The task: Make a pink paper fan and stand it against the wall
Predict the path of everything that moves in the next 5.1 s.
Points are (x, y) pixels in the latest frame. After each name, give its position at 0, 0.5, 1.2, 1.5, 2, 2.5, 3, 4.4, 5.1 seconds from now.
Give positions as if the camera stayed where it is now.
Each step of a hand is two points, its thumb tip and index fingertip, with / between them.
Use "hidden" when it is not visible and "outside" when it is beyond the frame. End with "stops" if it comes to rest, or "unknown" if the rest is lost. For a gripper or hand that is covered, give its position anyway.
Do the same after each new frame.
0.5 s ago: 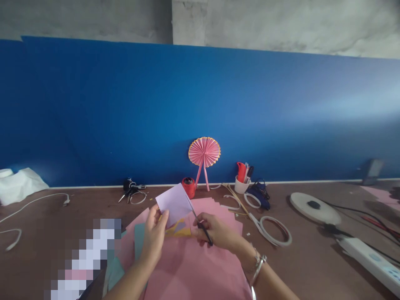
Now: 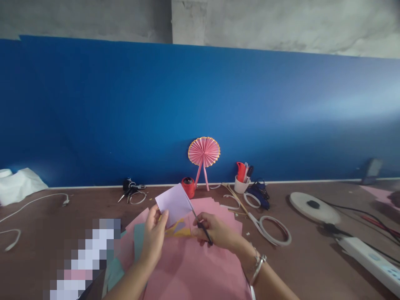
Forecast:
lavender paper square: (174, 204) (174, 204) (174, 204) (174, 204) (173, 204) (173, 204) (174, 204) (181, 210) (181, 209)
left hand: (167, 209)/(165, 201) (168, 209)/(165, 201) (168, 209)/(165, 201) (168, 209)/(165, 202) (168, 209)/(165, 202) (168, 209)/(165, 202) (168, 209)/(165, 202) (174, 214)/(173, 206) (174, 213)/(173, 207)
right hand: (190, 234)/(195, 227) (192, 233)/(195, 227) (191, 232)/(195, 227) (191, 233)/(195, 228) (193, 232)/(196, 228) (191, 234)/(196, 228) (192, 233)/(197, 228) (195, 227)/(198, 208) (196, 226)/(196, 210)

